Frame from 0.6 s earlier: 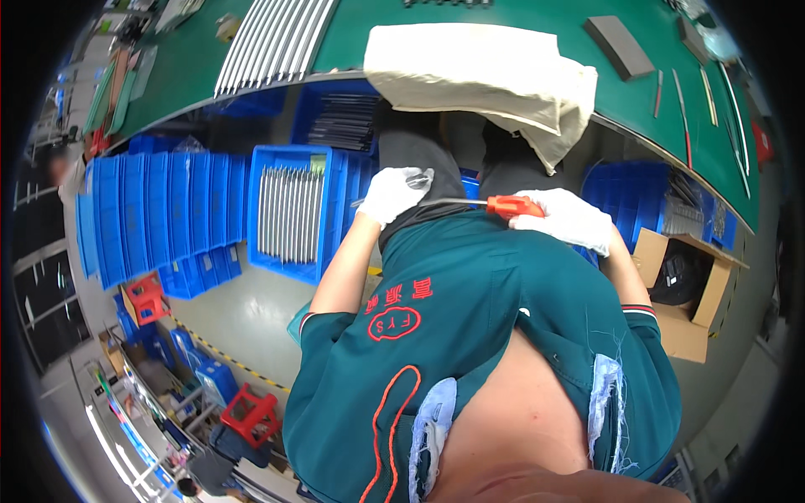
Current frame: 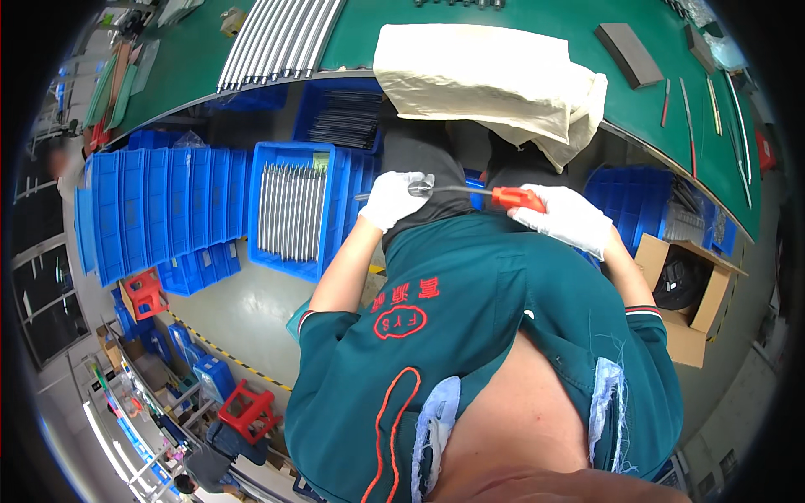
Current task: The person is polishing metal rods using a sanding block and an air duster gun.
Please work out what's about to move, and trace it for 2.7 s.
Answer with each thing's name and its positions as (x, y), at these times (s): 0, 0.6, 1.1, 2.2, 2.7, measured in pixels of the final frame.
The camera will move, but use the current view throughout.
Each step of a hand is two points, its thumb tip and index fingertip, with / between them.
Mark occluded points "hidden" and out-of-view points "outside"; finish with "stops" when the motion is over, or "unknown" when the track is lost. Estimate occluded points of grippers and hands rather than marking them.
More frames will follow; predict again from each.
orange air duster gun: (512, 197) (560, 191) (731, 221) (718, 203) (718, 203)
shiny metal rod: (421, 185) (419, 169) (423, 170) (394, 197) (398, 204)
left hand: (433, 181)/(417, 189) (431, 164)/(420, 171) (434, 163)/(424, 173) (413, 199)/(409, 192) (428, 205)/(412, 188)
right hand: (513, 217)/(520, 212) (555, 217)/(546, 188) (725, 214)/(728, 211) (404, 197)/(387, 180) (410, 203)/(392, 189)

